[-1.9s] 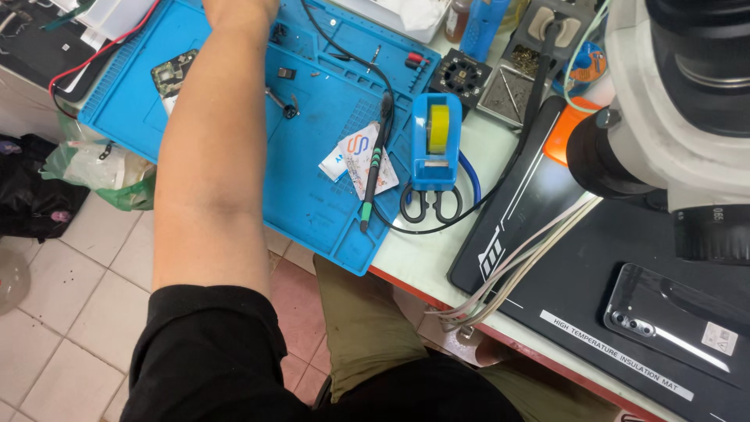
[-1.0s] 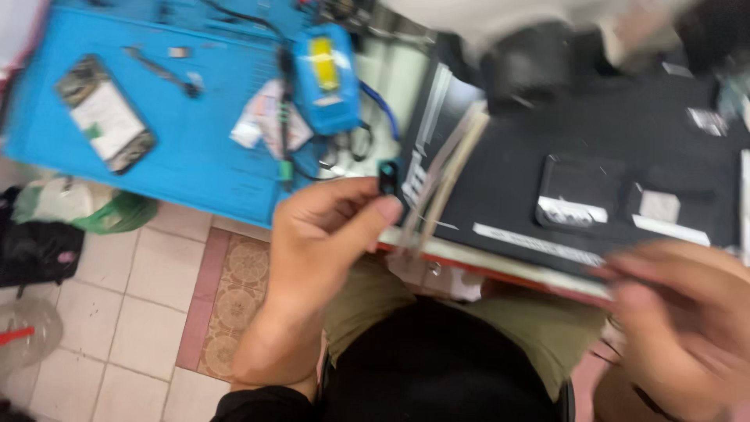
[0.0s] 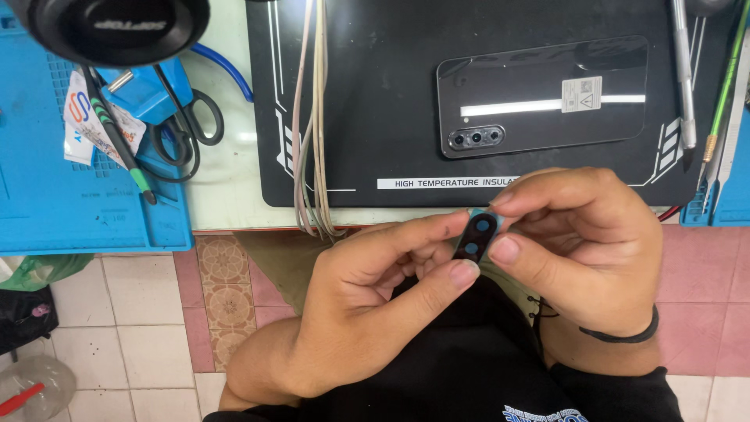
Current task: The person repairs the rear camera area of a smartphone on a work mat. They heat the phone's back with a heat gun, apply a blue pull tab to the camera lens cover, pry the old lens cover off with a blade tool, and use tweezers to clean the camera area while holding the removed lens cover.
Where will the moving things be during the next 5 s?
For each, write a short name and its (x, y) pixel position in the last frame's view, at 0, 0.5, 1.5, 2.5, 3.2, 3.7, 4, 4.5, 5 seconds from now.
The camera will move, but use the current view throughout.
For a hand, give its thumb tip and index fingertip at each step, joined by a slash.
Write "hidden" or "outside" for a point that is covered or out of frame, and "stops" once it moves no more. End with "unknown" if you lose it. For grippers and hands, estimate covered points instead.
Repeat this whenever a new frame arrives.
black three-hole camera lens cover with blue film: (476, 239) (484, 247) (504, 238) (501, 235) (512, 240) (522, 248) (526, 253) (543, 254) (575, 235)
left hand: (462, 281)/(468, 224) (472, 285)/(477, 234) (487, 283)/(498, 221) (486, 275)/(494, 221) (495, 268)/(504, 228) (493, 266)/(496, 241) (501, 272)/(497, 255) (514, 286)/(505, 258) (503, 285)/(498, 245)
right hand: (499, 240)/(522, 210) (524, 236)/(531, 219) (537, 228)/(541, 211) (537, 227)/(537, 213) (541, 241)/(551, 216) (532, 263)/(530, 223) (538, 263)/(537, 228) (572, 265)/(565, 230) (593, 231)/(581, 203)

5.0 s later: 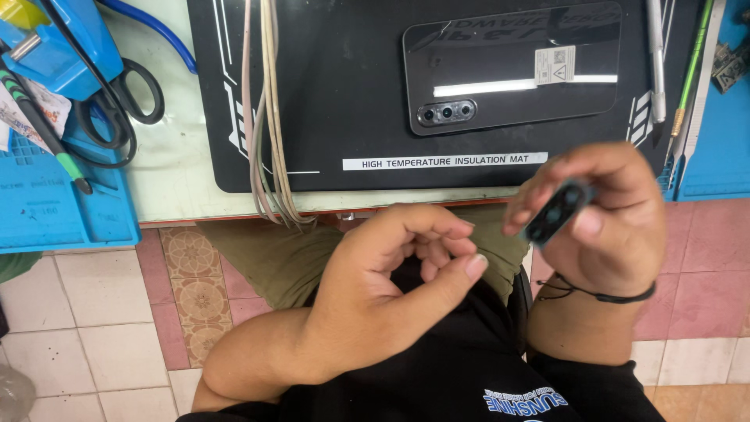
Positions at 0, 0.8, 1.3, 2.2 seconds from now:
black three-hole camera lens cover with blue film: (555, 212) (555, 58) (629, 39) (629, 39)
left hand: (472, 276)/(465, 229) (414, 218)/(395, 185) (386, 184)/(350, 195) (464, 139)/(420, 189)
right hand: (575, 207)/(560, 175) (565, 53)/(563, 29) (628, 76)/(631, 84) (669, 122)/(681, 110)

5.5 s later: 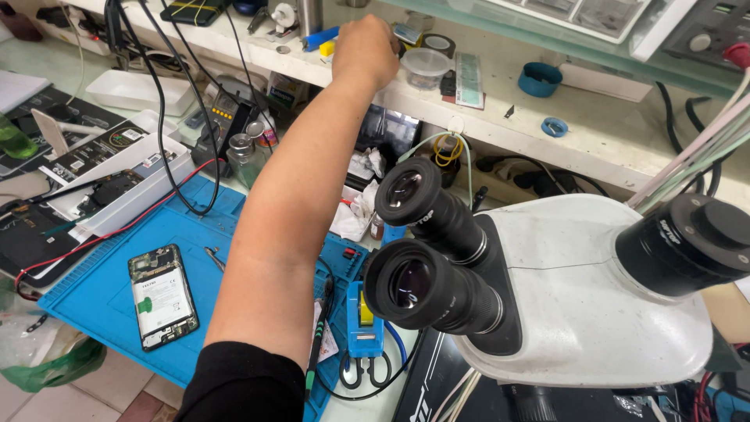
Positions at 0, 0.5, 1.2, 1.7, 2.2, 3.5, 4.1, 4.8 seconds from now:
rolled-up yellow glue tube: hidden (346, 42) outside outside outside outside outside outside
left hand: (390, 50)/(400, 40) (337, 58)/(334, 54) outside outside outside outside outside outside

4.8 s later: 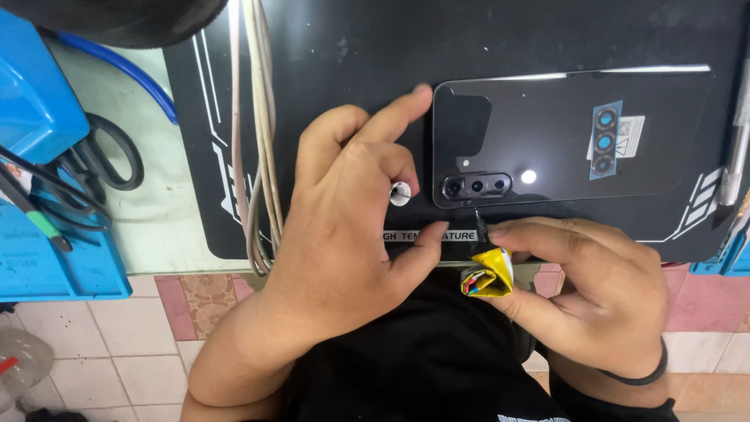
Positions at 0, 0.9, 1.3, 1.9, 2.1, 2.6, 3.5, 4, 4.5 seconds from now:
rolled-up yellow glue tube: (486, 267) (479, 259) (476, 254) (477, 270) (483, 279) (479, 280) (464, 248) (466, 244) (467, 234)
white glue tube cap: (400, 192) (404, 170) (404, 176) (405, 170) (407, 168) (406, 168) (408, 169) stops
left hand: (432, 224)/(407, 179) (436, 209)/(430, 103) (435, 209)/(417, 149) (437, 206)/(427, 109) (437, 213)/(420, 133) (436, 215)/(424, 127) (434, 208)/(423, 117) (435, 204)/(426, 78) (435, 202)/(429, 80)
right hand: (479, 290)/(512, 238) (466, 281)/(503, 224) (465, 280)/(500, 219) (475, 284)/(507, 236) (481, 286)/(516, 245) (469, 291)/(512, 243) (454, 274)/(492, 216) (454, 270)/(492, 209) (456, 263)/(491, 197)

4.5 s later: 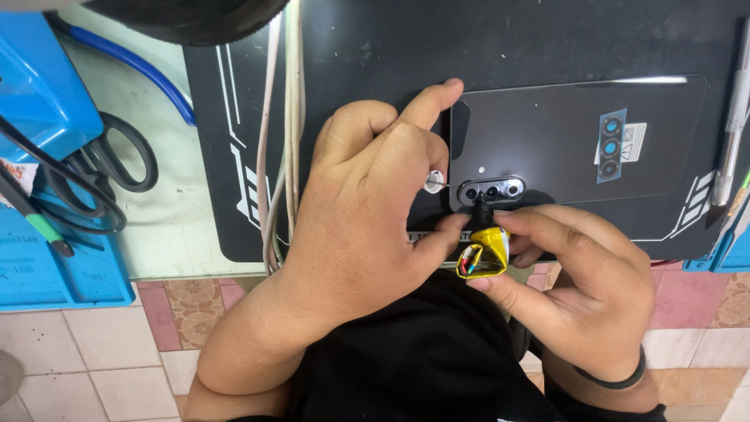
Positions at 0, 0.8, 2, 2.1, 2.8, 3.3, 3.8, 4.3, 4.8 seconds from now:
rolled-up yellow glue tube: (483, 249) (485, 249) (488, 252) (491, 251) (498, 255) (502, 256) (505, 255) (507, 250) (506, 243)
white glue tube cap: (434, 181) (433, 179) (431, 181) (431, 181) (426, 183) (422, 187) (418, 189) stops
left hand: (454, 218)/(458, 99) (455, 216)/(452, 124) (455, 214)/(453, 118) (454, 217)/(453, 113) (453, 220)/(454, 97) (450, 222)/(452, 93) (449, 224)/(449, 95) stops
right hand: (472, 277)/(508, 212) (472, 280)/(509, 215) (476, 284)/(514, 223) (478, 284)/(517, 223) (484, 286)/(523, 227) (486, 286)/(526, 228) (489, 283)/(531, 229) (492, 277)/(530, 224) (491, 271)/(529, 216)

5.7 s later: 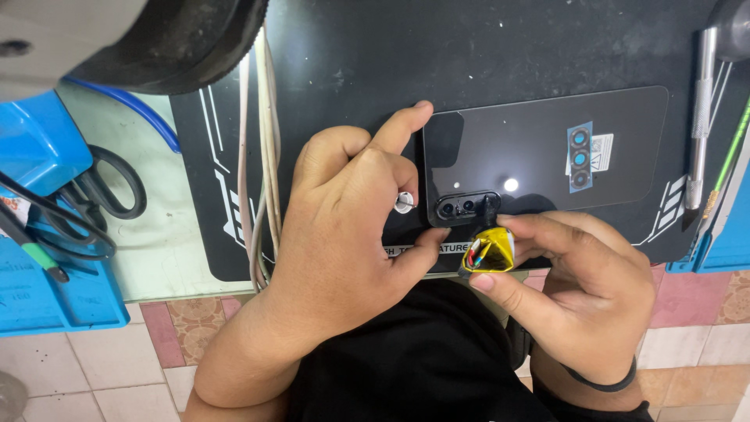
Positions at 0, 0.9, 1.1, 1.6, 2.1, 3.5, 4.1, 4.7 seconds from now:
rolled-up yellow glue tube: (489, 246) (481, 257) (481, 253) (480, 256) (479, 255) (461, 252) (455, 254) (448, 257)
left hand: (433, 232)/(426, 120) (429, 234)/(421, 121) (435, 229)/(427, 109) (431, 231)/(424, 113) (430, 235)/(422, 117) (431, 241)/(415, 167) (433, 244)/(421, 144) (424, 249)/(403, 205)
right hand: (474, 278)/(507, 221) (470, 289)/(501, 230) (470, 286)/(499, 227) (470, 289)/(499, 232) (470, 285)/(499, 228) (452, 292)/(485, 226) (447, 291)/(478, 224) (442, 295)/(470, 227)

